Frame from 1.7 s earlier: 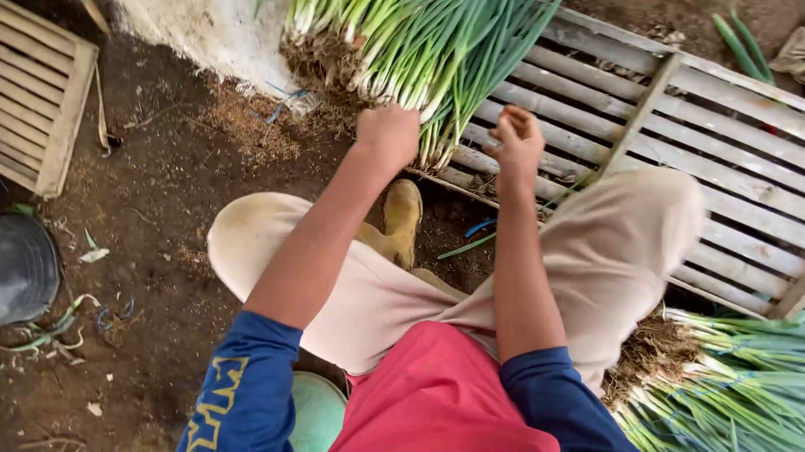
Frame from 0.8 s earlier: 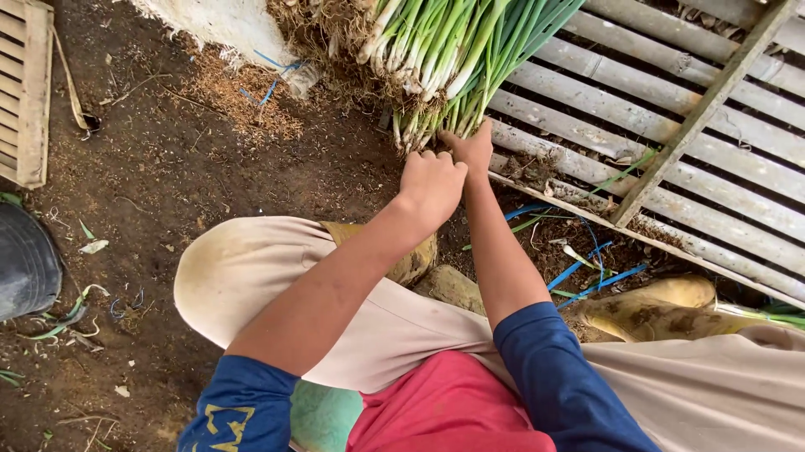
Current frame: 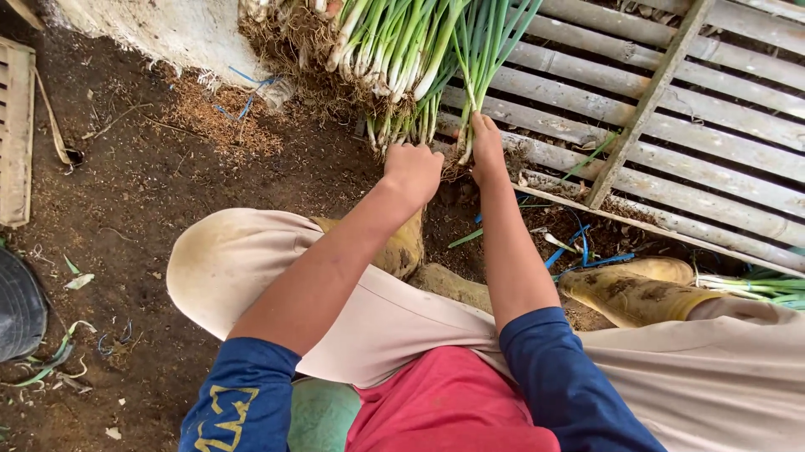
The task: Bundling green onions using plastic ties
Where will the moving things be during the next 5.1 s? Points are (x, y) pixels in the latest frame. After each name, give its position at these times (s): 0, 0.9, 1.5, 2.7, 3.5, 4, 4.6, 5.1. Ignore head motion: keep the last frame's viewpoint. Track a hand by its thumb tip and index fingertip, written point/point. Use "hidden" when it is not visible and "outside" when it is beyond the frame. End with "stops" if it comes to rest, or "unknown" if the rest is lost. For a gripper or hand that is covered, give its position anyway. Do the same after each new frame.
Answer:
bunch of thin green onions: (483, 63) (566, 105) (649, 138) (689, 130) (681, 132) (671, 140) stops
bunch of thick green onions: hidden hidden hidden hidden (448, 23) (448, 23) (479, 12) (605, 56)
left hand: (430, 164)/(431, 165) (550, 87)/(545, 89) (580, 97)/(579, 93) (560, 158)/(569, 150) (504, 195)/(503, 199) (452, 202)/(446, 195) (449, 179)/(439, 187) (587, 74)/(571, 87)
right hand: (478, 112)/(470, 114) (542, 163)/(529, 167) (642, 172)/(616, 151) (652, 145)/(692, 132) (574, 173)/(595, 159) (416, 78)/(437, 76) (471, 83)/(487, 72) (639, 158)/(626, 134)

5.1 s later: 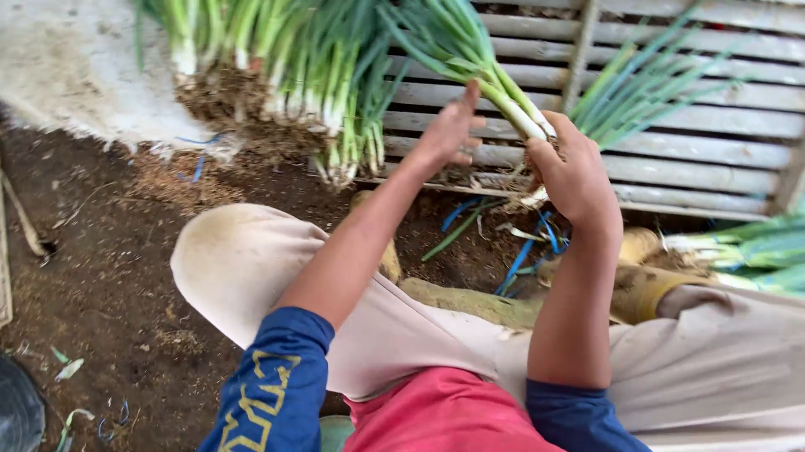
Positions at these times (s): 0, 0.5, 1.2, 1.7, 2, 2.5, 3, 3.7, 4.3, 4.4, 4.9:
bunch of thin green onions: (616, 110) (616, 110) (591, 127) (601, 138) (591, 159) (611, 155) stops
bunch of thick green onions: (475, 65) (702, 106) (620, 132) (623, 142) (608, 163) (621, 159) stops
blue plastic tie: hidden hidden (573, 241) (573, 241) (562, 236) (545, 230) (569, 228) (589, 229) (581, 253) (589, 249) (604, 235)
left hand: (470, 82)/(478, 94) (624, 84)/(590, 72) (518, 174)/(507, 153) (527, 167)/(517, 155) (521, 182)/(520, 168) (503, 197)/(493, 199) (495, 252)/(480, 252) (577, 234)/(584, 210) (570, 241)/(571, 235) (575, 238)/(575, 232) (603, 214)/(611, 196)
right hand: (535, 146)/(523, 126) (656, 209)/(683, 168) (524, 181)/(573, 175) (541, 188)/(580, 180) (570, 199)/(578, 187) (542, 240)/(542, 238) (619, 257)/(616, 255) (581, 233)/(580, 223) (596, 230)/(596, 217) (596, 221)/(599, 214) (589, 220)/(596, 220)

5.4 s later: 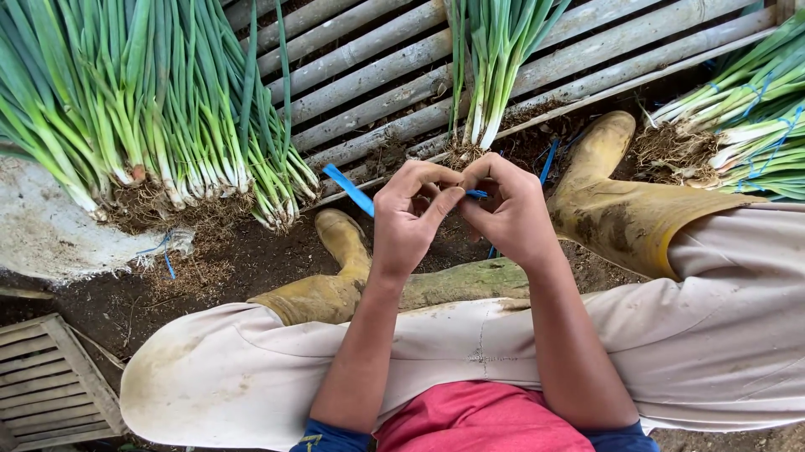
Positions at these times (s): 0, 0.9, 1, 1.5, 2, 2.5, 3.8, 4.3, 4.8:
blue plastic tie: (365, 201) (451, 229) (443, 223) (453, 194) (451, 192) (453, 199) (441, 189) (448, 192) (450, 198)
left hand: (464, 184)/(461, 178) (452, 181)/(450, 175) (445, 178)/(443, 172) (441, 173)/(439, 171) (440, 179)/(439, 173) (436, 178)/(439, 171) (451, 186)/(444, 183) (450, 195)/(439, 195) (448, 200)/(433, 206)
right hand: (458, 192)/(468, 195) (453, 201)/(453, 184) (444, 201)/(446, 182) (457, 176)/(457, 178) (462, 165)/(463, 162) (463, 168)/(458, 166) (464, 179)/(466, 180) (469, 183)/(472, 186) (470, 192)/(474, 192)

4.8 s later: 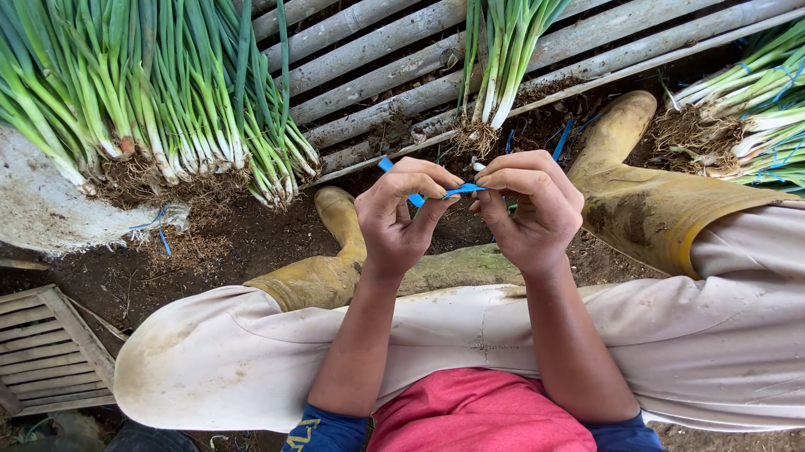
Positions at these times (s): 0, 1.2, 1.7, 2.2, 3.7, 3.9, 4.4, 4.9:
blue plastic tie: (460, 190) (464, 202) (467, 206) (457, 208) (464, 215) (463, 222) stops
left hand: (458, 191)/(441, 196) (458, 206)/(444, 205) (468, 209)/(451, 208) (470, 205)/(459, 205) stops
right hand: (482, 182)/(485, 181) (484, 201)/(489, 196) (473, 216)/(468, 195) (480, 197)/(476, 200) (474, 190)/(472, 200) (476, 192)/(474, 200) stops

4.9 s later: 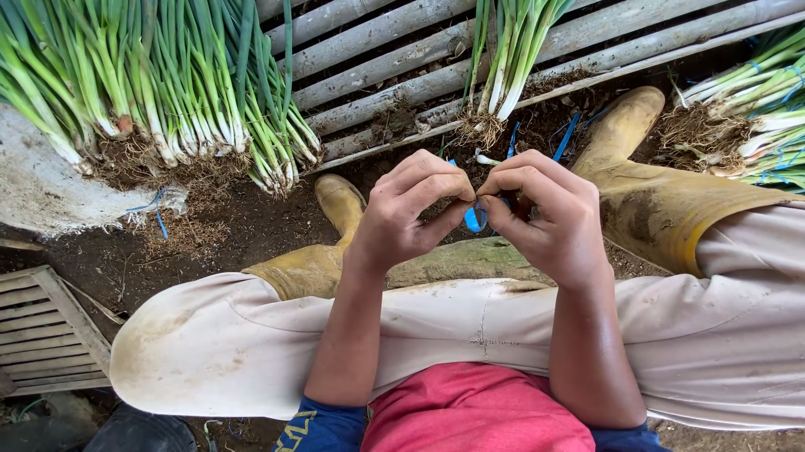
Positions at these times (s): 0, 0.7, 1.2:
blue plastic tie: (474, 216) (478, 223) (449, 164)
left hand: (475, 194)/(471, 196) (453, 179)/(445, 181) (325, 145)/(323, 140)
right hand: (484, 184)/(488, 194) (522, 151)/(520, 158) (568, 116)/(562, 115)

